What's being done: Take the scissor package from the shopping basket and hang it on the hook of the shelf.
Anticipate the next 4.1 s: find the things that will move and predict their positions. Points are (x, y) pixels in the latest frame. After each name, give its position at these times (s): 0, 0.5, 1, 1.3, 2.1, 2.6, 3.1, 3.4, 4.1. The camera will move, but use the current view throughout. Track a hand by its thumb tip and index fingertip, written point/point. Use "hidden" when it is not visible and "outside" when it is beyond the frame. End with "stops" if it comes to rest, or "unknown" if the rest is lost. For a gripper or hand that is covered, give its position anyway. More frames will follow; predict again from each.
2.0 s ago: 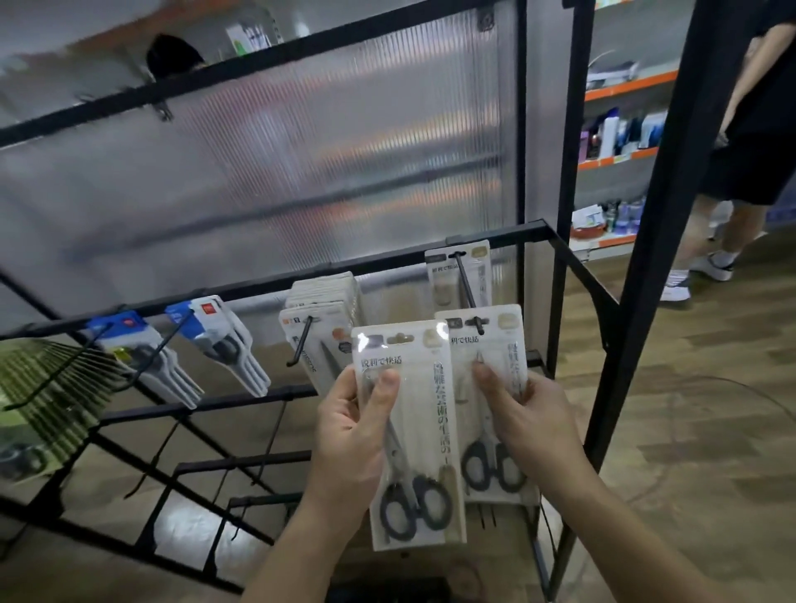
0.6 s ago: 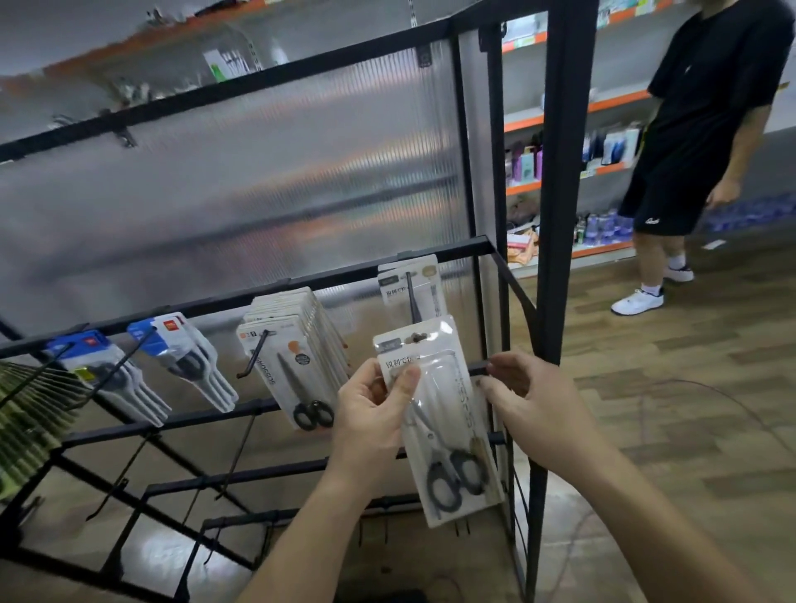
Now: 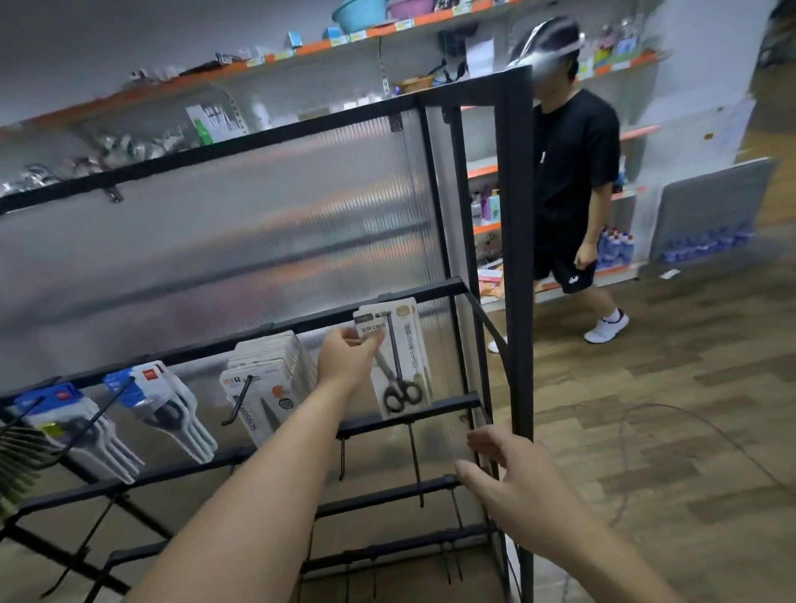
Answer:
left hand: (384, 325)/(368, 338) (334, 407)/(329, 383) outside/(44, 564) outside outside outside outside outside outside
right hand: (456, 456)/(460, 425) (377, 467)/(394, 419) outside/(187, 560) outside outside outside outside outside outside

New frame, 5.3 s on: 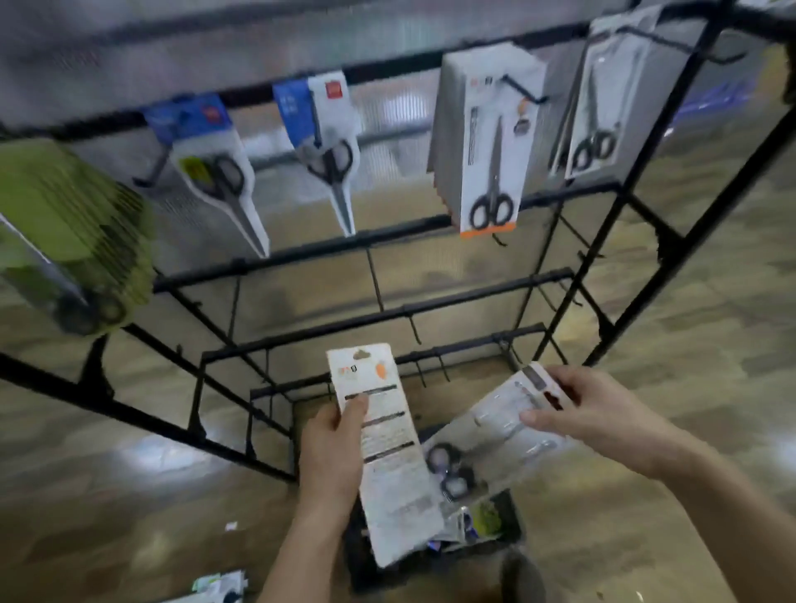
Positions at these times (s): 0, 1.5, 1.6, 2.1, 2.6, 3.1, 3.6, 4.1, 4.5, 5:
white and orange scissor package: (386, 450) (431, 335) (443, 338) (552, 304) (442, 369) (485, 335) (555, 214) (575, 193) (572, 203) (567, 210)
clear-wrapped white scissor package: (491, 441) (586, 308) (601, 309) (655, 322) (616, 342) (647, 293) (688, 188) (684, 188) (660, 178) (600, 131)
left hand: (360, 396)/(373, 410) (362, 230)/(441, 226) (385, 214)/(471, 231) (601, 248)/(525, 207) (413, 300)/(388, 277) (472, 266)/(457, 273) (562, 150)/(538, 164) (588, 129)/(560, 145) (575, 142)/(562, 154) (572, 149)/(552, 166)
right hand: (518, 413)/(528, 412) (646, 238)/(630, 215) (671, 239)/(651, 215) (732, 265)/(705, 238) (673, 287)/(648, 254) (699, 235)/(679, 205) (742, 113)/(729, 103) (745, 101)/(718, 104) (719, 100)/(689, 114) (638, 64)/(622, 96)

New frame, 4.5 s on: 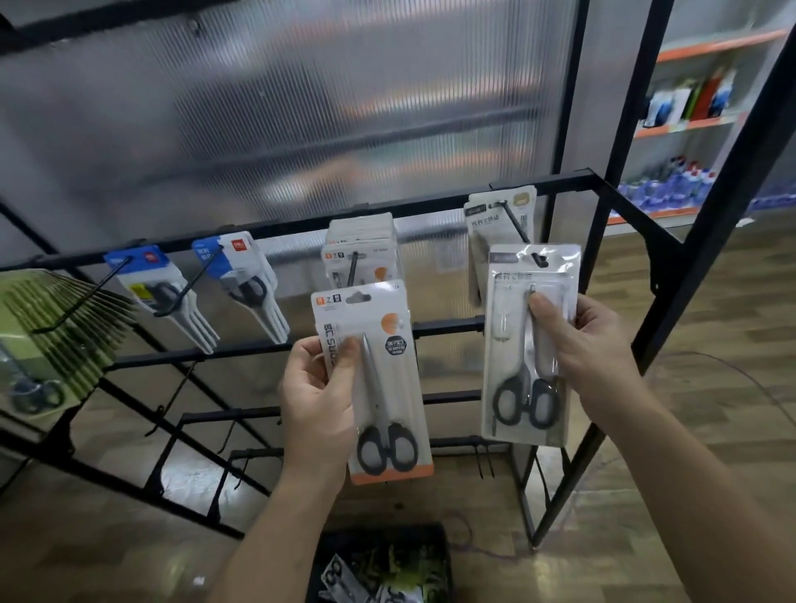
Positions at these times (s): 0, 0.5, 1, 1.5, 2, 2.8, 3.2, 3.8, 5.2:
white and orange scissor package: (374, 382) (373, 386) (368, 388) (365, 325) (369, 315) stops
clear-wrapped white scissor package: (530, 344) (504, 278) (507, 259) stops
green scissor package: hidden hidden hidden outside outside outside outside outside (414, 585)
left hand: (352, 337)/(347, 343) (351, 342)/(344, 351) (343, 339)/(343, 348) (348, 288)/(346, 296) (313, 323)/(304, 324) outside/(127, 556) outside/(215, 600) outside outside
right hand: (536, 296)/(525, 299) (500, 237)/(502, 257) (500, 293)/(536, 280) (479, 378)/(495, 340) (449, 418)/(457, 376) outside/(260, 558) outside/(303, 602) outside (413, 583)/(417, 581)

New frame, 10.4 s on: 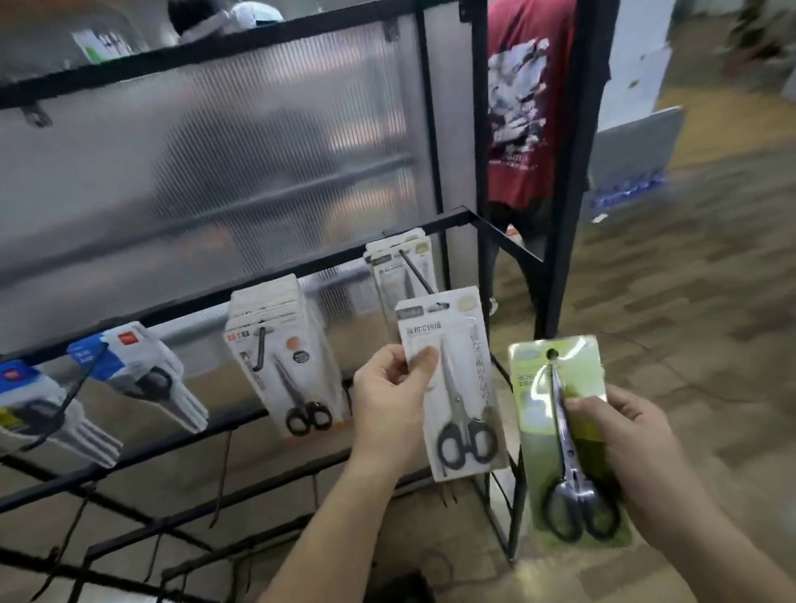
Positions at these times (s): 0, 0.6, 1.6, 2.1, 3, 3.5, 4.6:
green scissor package: (568, 441) (577, 468) (234, 541) outside outside stops
white scissor package: (451, 383) (446, 371) (411, 316) stops
left hand: (429, 348)/(432, 358) (429, 331)/(424, 361) (21, 551)/(30, 517) outside outside outside outside
right hand: (564, 405)/(543, 403) (577, 429)/(559, 423) (179, 525)/(146, 545) outside outside outside outside

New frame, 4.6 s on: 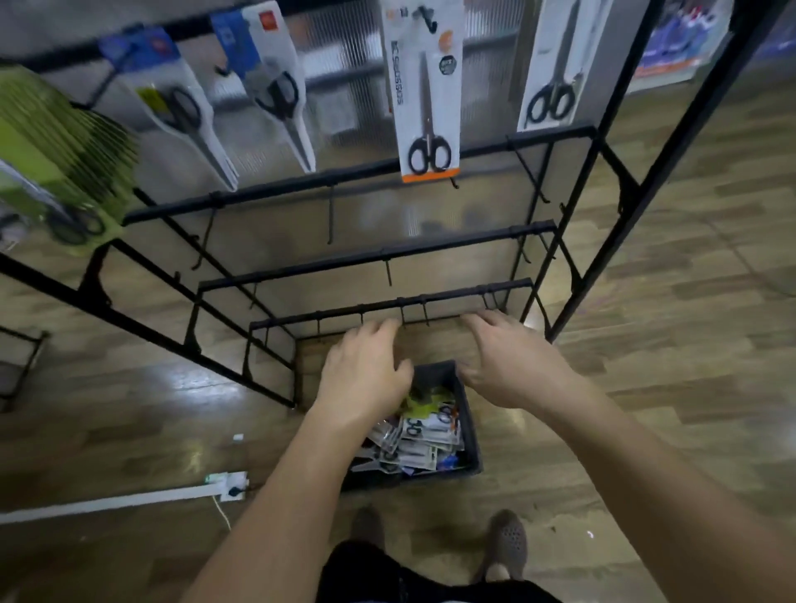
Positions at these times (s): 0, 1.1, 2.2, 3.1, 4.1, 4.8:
white scissor package with orange back label: (383, 433) (383, 433) (369, 420) (373, 433) (257, 341) (234, 315)
clear-wrapped white scissor package: hidden (371, 430) (407, 454) (410, 427) (309, 359) (282, 290)
left hand: (407, 357)/(400, 317) (349, 436)/(344, 418) (380, 430)/(367, 435) (372, 434)/(368, 437) (195, 280)/(220, 306) (144, 260)/(203, 259)
right hand: (453, 362)/(462, 314) (406, 423)/(412, 397) (399, 441)/(404, 444) (419, 436)/(422, 439) (375, 238)/(327, 256) (388, 198)/(327, 191)

